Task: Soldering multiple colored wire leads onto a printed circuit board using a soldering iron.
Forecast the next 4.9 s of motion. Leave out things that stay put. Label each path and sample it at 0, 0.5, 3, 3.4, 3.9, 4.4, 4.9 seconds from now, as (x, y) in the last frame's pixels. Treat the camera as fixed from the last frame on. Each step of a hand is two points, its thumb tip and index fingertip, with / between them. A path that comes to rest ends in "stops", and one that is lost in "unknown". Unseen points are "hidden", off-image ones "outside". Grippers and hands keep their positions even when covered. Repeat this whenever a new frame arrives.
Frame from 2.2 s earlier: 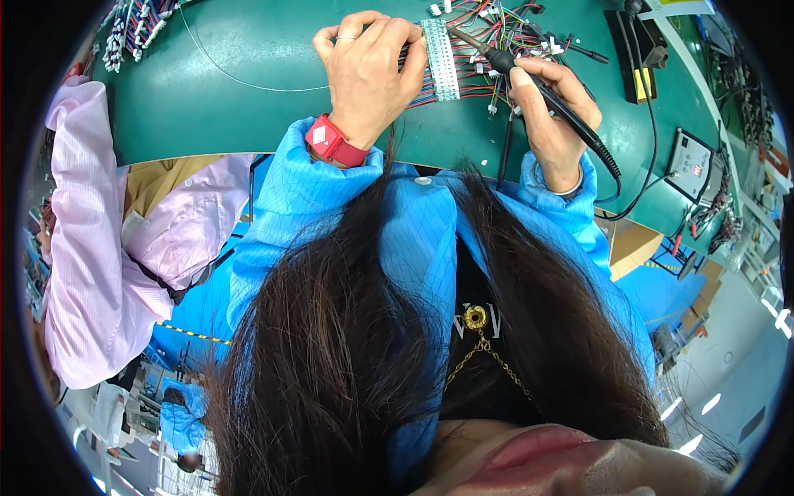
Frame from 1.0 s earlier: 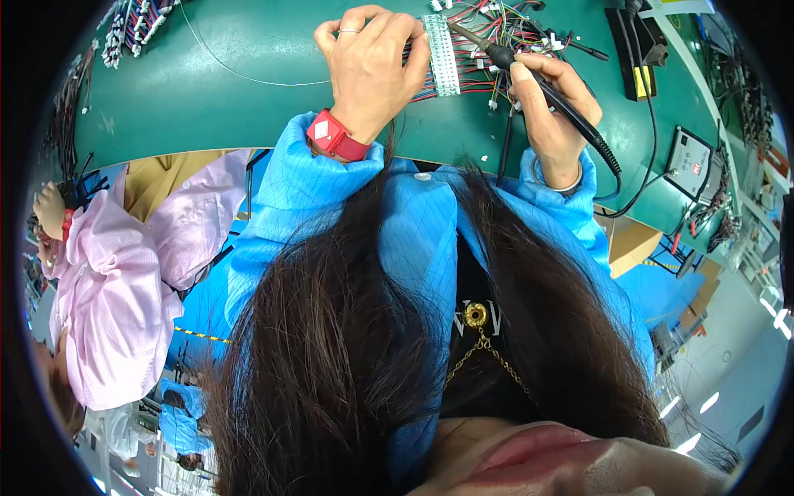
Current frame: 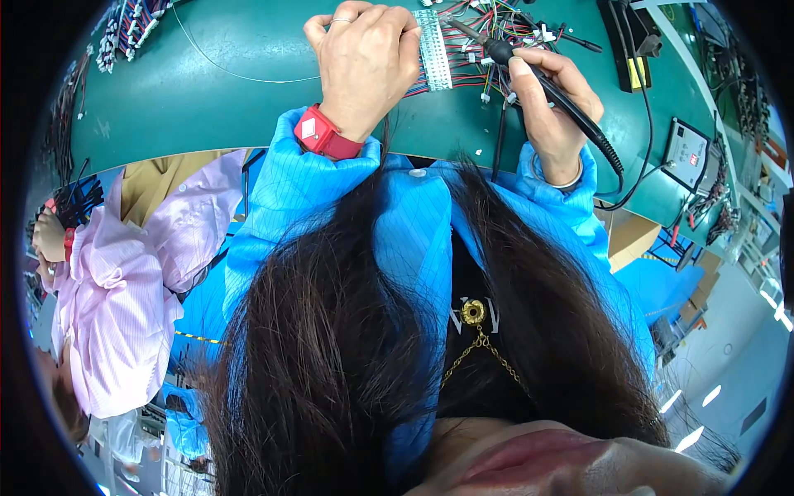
black soldering iron: (530, 72) hidden hidden (522, 69) (522, 73) (537, 70) (494, 98)
thin silver solder wire: (231, 73) (232, 74) (227, 73) (228, 70) (228, 69) (227, 74) (268, 62)
left hand: (411, 29)/(408, 26) (409, 28)/(406, 25) (413, 27)/(409, 32) (423, 23)/(415, 29) (418, 24)/(409, 33) (411, 25)/(402, 33) (451, 115)/(452, 111)

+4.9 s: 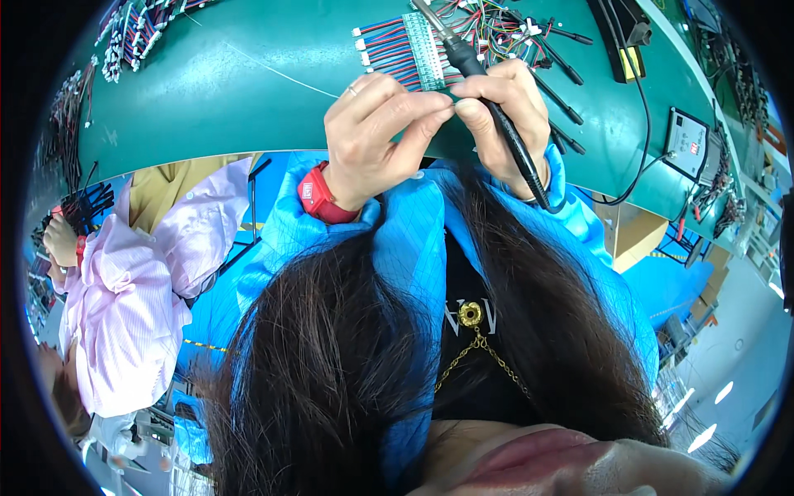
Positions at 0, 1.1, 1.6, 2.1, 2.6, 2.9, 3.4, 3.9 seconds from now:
black soldering iron: (484, 92) (502, 46) (511, 72) (517, 106) (499, 98) (495, 93) stops
thin silver solder wire: (267, 68) (236, 83) (239, 79) stops
left hand: (443, 112)/(444, 107) (397, 60)/(395, 58) (402, 51)/(399, 49) (406, 46)/(403, 46) (409, 45)/(405, 45) stops
right hand: (452, 101)/(458, 84) (532, 52)/(499, 32) (509, 70)/(502, 54) (511, 92)/(504, 82) (480, 94)/(479, 81) (477, 89)/(478, 77) (476, 84)/(476, 72) (475, 84)/(475, 71)

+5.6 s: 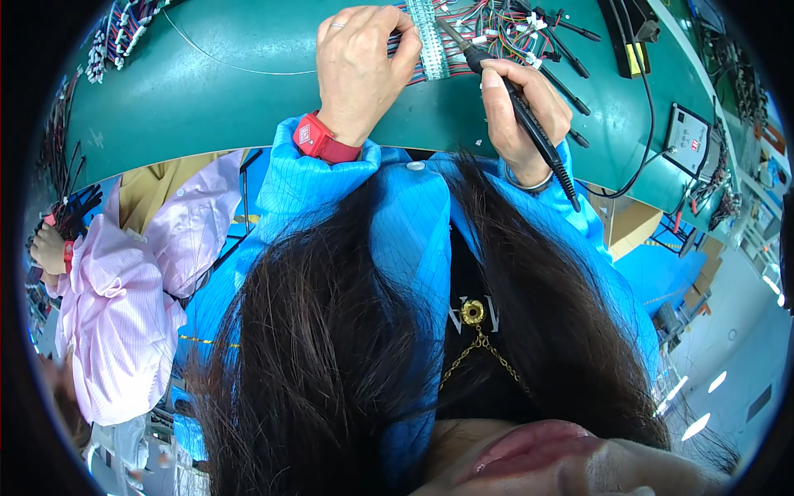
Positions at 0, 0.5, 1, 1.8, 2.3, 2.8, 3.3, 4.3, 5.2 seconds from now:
black soldering iron: (502, 84) (504, 84) (504, 84) (505, 83) (513, 112) (559, 110) (591, 97) (569, 25) (536, 20)
left hand: (414, 30)/(409, 28) (413, 29)/(408, 28) (417, 29)/(410, 27) (410, 29)/(406, 26) (415, 27)/(408, 24) (400, 35)/(393, 30) (441, 31)/(443, 22) (471, 63)/(476, 58) (398, 41)/(395, 34)
right hand: (485, 77)/(486, 64) (487, 76)/(487, 63) (485, 76)/(485, 63) (485, 77)/(486, 63) (493, 106)/(492, 92) (549, 109)/(550, 91) (603, 98)/(592, 75) (588, 13)/outside (554, 10)/outside

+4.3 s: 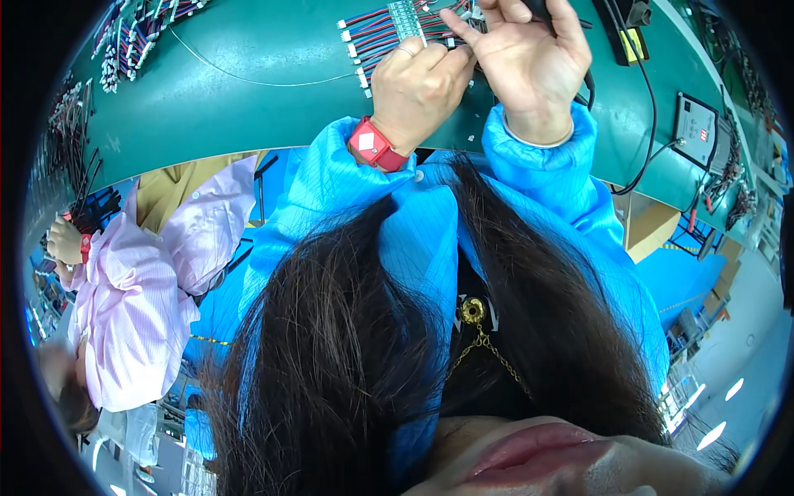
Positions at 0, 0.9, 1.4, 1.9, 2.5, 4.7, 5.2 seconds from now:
black soldering iron: (541, 9) (515, 11) (516, 15) (508, 27) (506, 114) (495, 53) (495, 54)
thin silver solder wire: (244, 81) (244, 81) (235, 50) (235, 48) (228, 62) (217, 70) (219, 72)
left hand: (459, 60)/(463, 55) (384, 45)/(380, 38) (393, 26)/(393, 26) (402, 24)/(402, 18) (392, 35)/(390, 32) (393, 28)/(389, 28) (392, 35)/(388, 34)
right hand: outside outside (526, 2)/outside (510, 25)/(498, 6) (486, 106)/(489, 100) (479, 42)/(478, 39) unknown

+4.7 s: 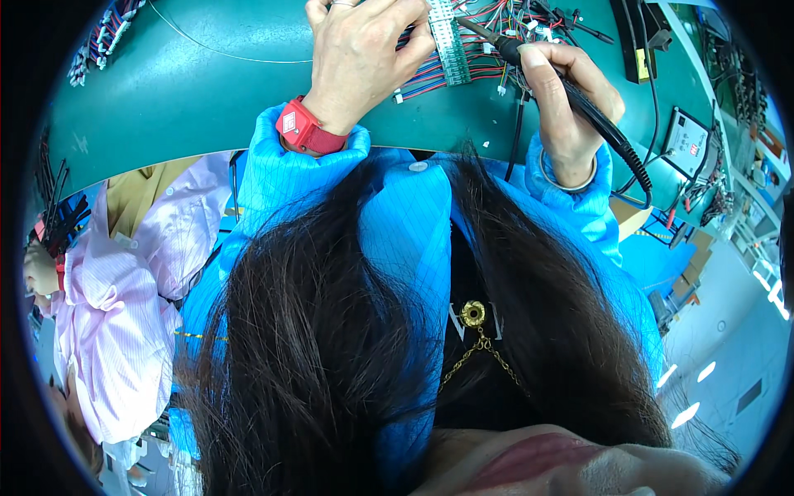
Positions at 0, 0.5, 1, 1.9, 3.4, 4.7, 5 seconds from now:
black soldering iron: (541, 69) (540, 70) (540, 71) (681, 116) (567, 105) (542, 83) (540, 83)
thin silver solder wire: (222, 52) (221, 54) (222, 55) (276, 68) (270, 57) stops
left hand: (426, 20)/(423, 20) (422, 27)/(420, 26) (427, 22)/(423, 21) (376, 3)/outside (495, 107)/(504, 58) (498, 116)/(504, 67) (498, 116)/(506, 66)

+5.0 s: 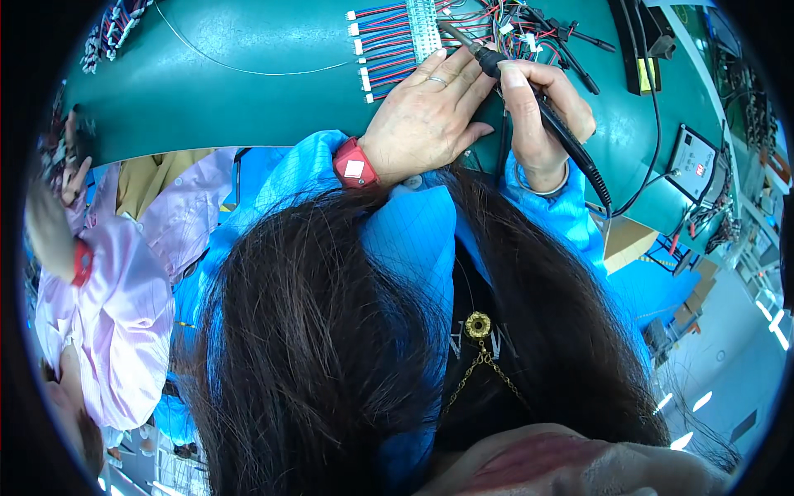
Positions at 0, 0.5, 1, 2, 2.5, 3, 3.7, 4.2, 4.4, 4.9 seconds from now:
black soldering iron: (520, 88) (579, 102) (686, 125) (528, 94) (527, 90) (540, 98) (562, 112) (638, 153) (636, 164) (506, 53)
thin silver solder wire: (238, 69) (238, 69) (238, 69) (238, 69) (238, 69) (238, 69) (238, 69) (238, 69) (238, 69) (260, 30)
left hand: (484, 125)/(493, 73) (487, 126)/(501, 65) (484, 126)/(500, 64) (488, 129)/(493, 76) (491, 129)/(497, 76) (491, 128)/(497, 75) (489, 127)/(499, 70) (457, 117)/(485, 90) (362, 56)/(366, 36) (386, 71)/(385, 63)
right hand: (507, 77)/(507, 68) (580, 100)/(582, 89) (690, 114)/(689, 109) (515, 83)/(514, 76) (517, 80)/(515, 75) unknown

